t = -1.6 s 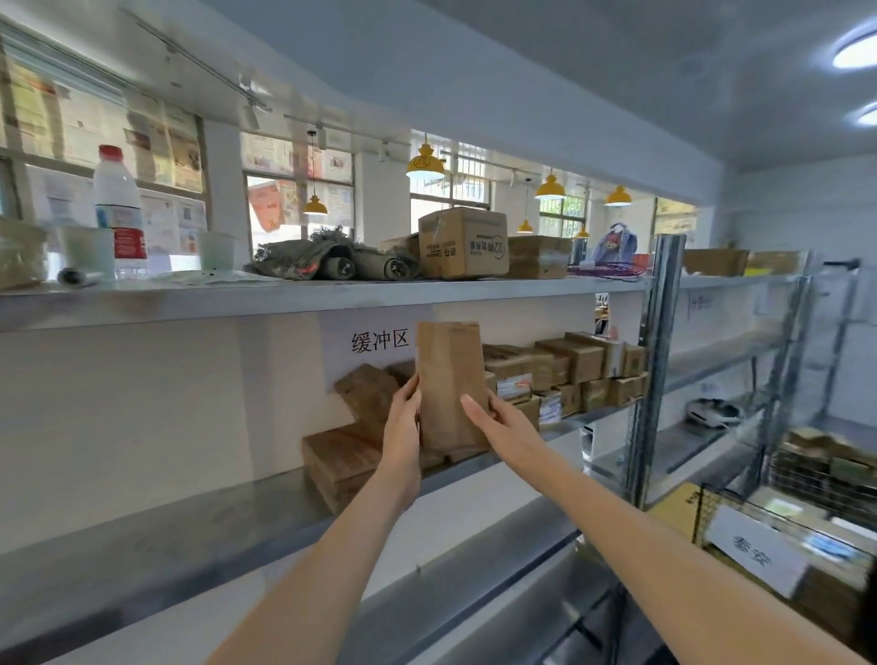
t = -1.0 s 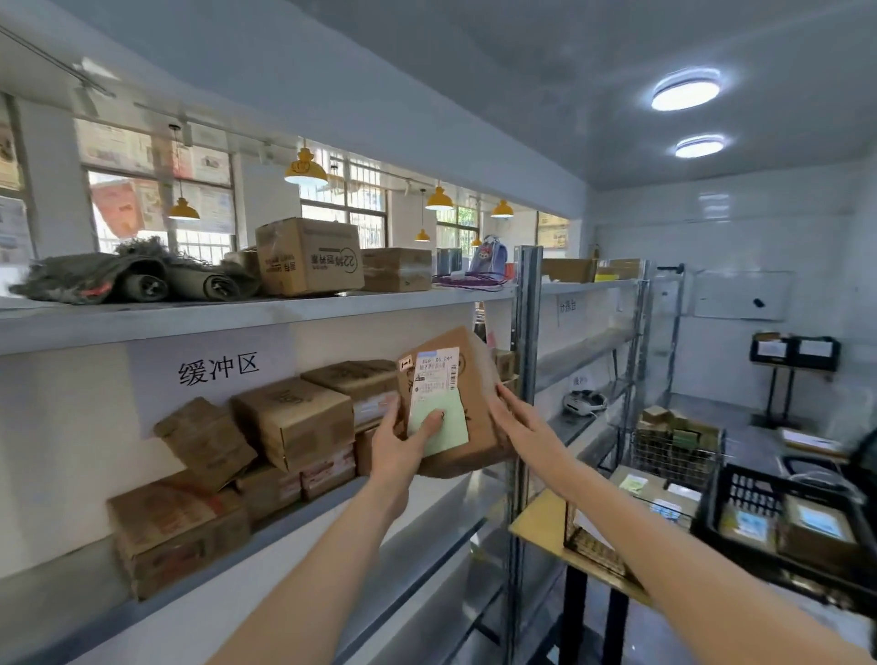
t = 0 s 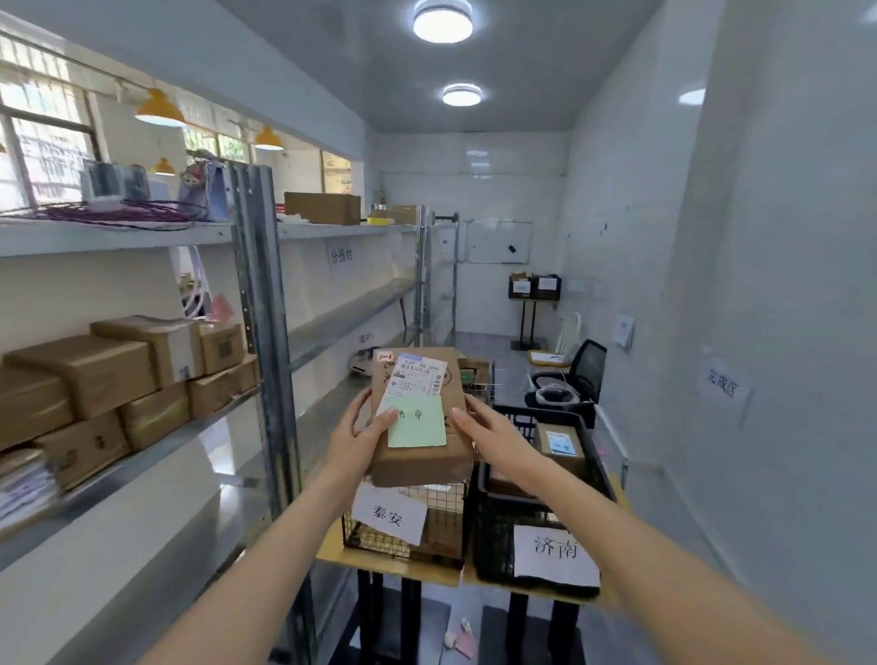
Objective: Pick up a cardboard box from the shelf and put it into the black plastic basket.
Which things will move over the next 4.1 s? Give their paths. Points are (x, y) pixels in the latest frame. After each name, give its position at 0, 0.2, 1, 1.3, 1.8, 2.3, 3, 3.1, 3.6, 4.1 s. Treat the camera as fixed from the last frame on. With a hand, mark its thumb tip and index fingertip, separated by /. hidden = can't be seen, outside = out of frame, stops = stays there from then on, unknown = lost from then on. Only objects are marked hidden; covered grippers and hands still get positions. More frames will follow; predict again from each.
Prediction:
cardboard box with black print and green note: (419, 415) (440, 378) (548, 381) (544, 389) (530, 432) (528, 460) (521, 498) (519, 497) (521, 485) (534, 451)
left hand: (394, 410)/(371, 387) (429, 383)/(412, 367) (531, 390)/(518, 384) (526, 400)/(514, 395) (515, 441)/(505, 436) (511, 470)/(507, 461) (507, 510)/(493, 493) (505, 507)/(496, 486) (516, 488)/(508, 467) (495, 387)/(479, 367)
right hand: (447, 405)/(458, 392) (483, 379)/(494, 368) (584, 403)/(590, 400) (574, 409)/(580, 411) (545, 440)/(551, 436) (536, 466)/(537, 453) (534, 515)/(533, 483) (531, 515)/(531, 484) (532, 493)/(532, 470) (511, 393)/(508, 372)

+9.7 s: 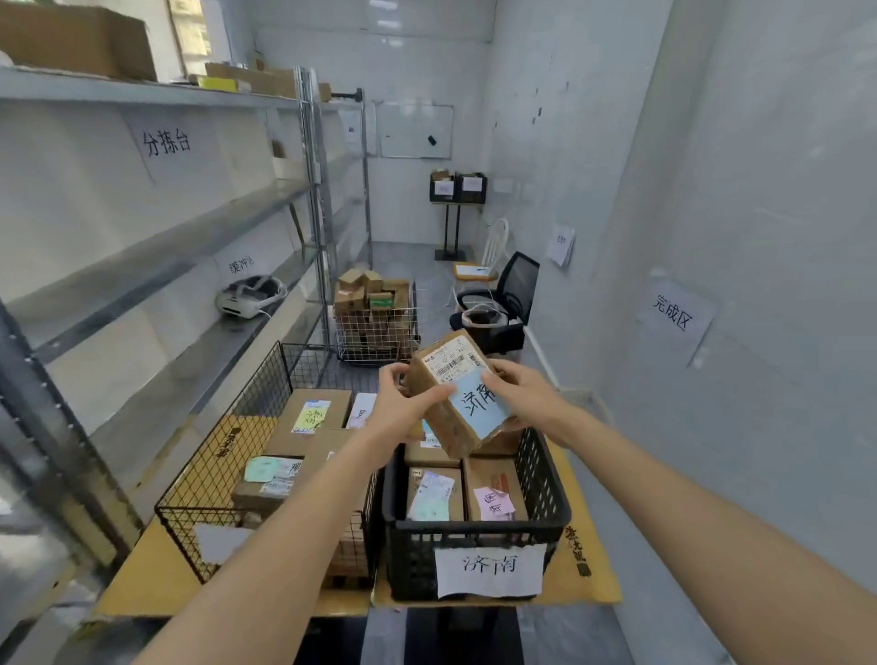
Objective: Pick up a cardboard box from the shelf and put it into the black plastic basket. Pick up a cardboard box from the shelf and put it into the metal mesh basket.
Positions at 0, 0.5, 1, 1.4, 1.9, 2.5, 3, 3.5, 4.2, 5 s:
small cardboard box with blue note: (459, 394) (458, 421) (449, 455) (452, 449) (439, 402) (450, 396) (438, 398) (438, 399) (438, 390) (440, 369)
left hand: (455, 387)/(415, 369) (450, 411)/(430, 411) (443, 437)/(423, 446) (446, 430)/(428, 435) (448, 406)/(433, 399) (447, 399)/(440, 387) (437, 405)/(428, 403) (431, 412)/(425, 382) (425, 396)/(425, 378) (420, 358)/(403, 331)
right hand: (482, 370)/(478, 362) (470, 403)/(472, 397) (458, 437)/(458, 431) (460, 435)/(460, 433) (456, 411)/(458, 401) (462, 404)/(465, 388) (439, 415)/(450, 384) (445, 412)/(449, 384) (458, 397)/(452, 375) (443, 366)/(446, 337)

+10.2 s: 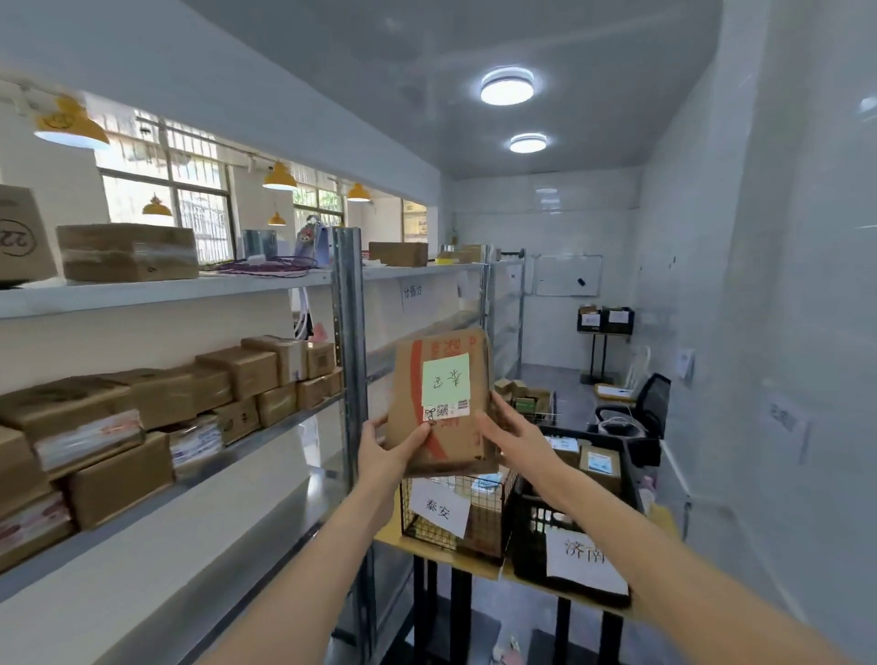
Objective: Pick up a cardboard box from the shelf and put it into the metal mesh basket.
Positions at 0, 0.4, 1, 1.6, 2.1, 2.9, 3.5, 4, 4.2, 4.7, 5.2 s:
cardboard box with red stripe and green note: (443, 402) (515, 380) (510, 362) (482, 379) (494, 433) (512, 458) stops
long flat cardboard box with blue note: (486, 487) (486, 487) (486, 487) (486, 487) (486, 487) (486, 487) (486, 487) (486, 487) (488, 493) (475, 480) (463, 445)
left hand: (432, 427)/(394, 413) (499, 398)/(472, 383) (493, 365)/(478, 353) (471, 375)/(461, 368) (485, 422)/(475, 417) (499, 455)/(495, 451) (492, 446)/(484, 445) (468, 453)/(460, 461) (473, 463)/(466, 475) (463, 456)/(458, 462) (454, 426)/(448, 425)
right hand: (474, 415)/(488, 388) (552, 391)/(558, 366) (532, 362)/(536, 349) (511, 374)/(516, 370) (519, 418)/(524, 414) (520, 426)/(523, 419) (516, 427)/(521, 418) (485, 451)/(488, 456) (483, 457)/(486, 460) (476, 439)/(477, 442) (479, 430)/(485, 428)

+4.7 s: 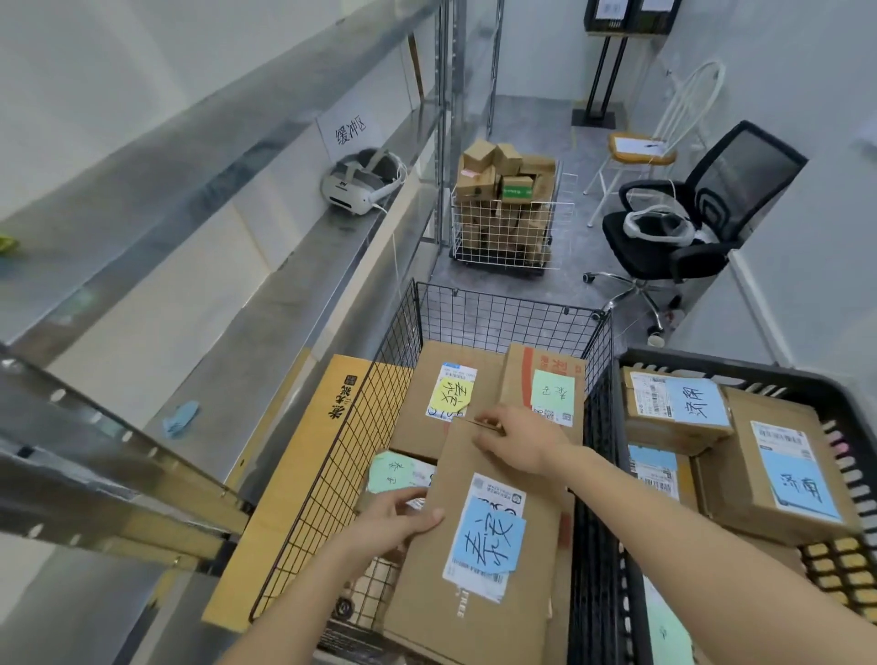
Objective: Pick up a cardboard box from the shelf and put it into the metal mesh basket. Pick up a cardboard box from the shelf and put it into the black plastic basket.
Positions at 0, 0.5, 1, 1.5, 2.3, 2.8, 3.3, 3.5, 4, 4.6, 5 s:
long flat cardboard box with blue note: (478, 542) (437, 423) (445, 404) (444, 406) (444, 398) (452, 485) hidden hidden hidden hidden hidden
left hand: (447, 517)/(431, 490) (412, 392)/(394, 372) (433, 386)/(405, 355) (452, 473)/(431, 383) (441, 420)/(432, 376) (348, 368)/(288, 261) unknown
right hand: (477, 430)/(475, 419) (480, 390)/(490, 362) (473, 438)/(484, 377) (472, 433)/(482, 380) (483, 412)/(486, 371) (418, 356)/(417, 252) unknown

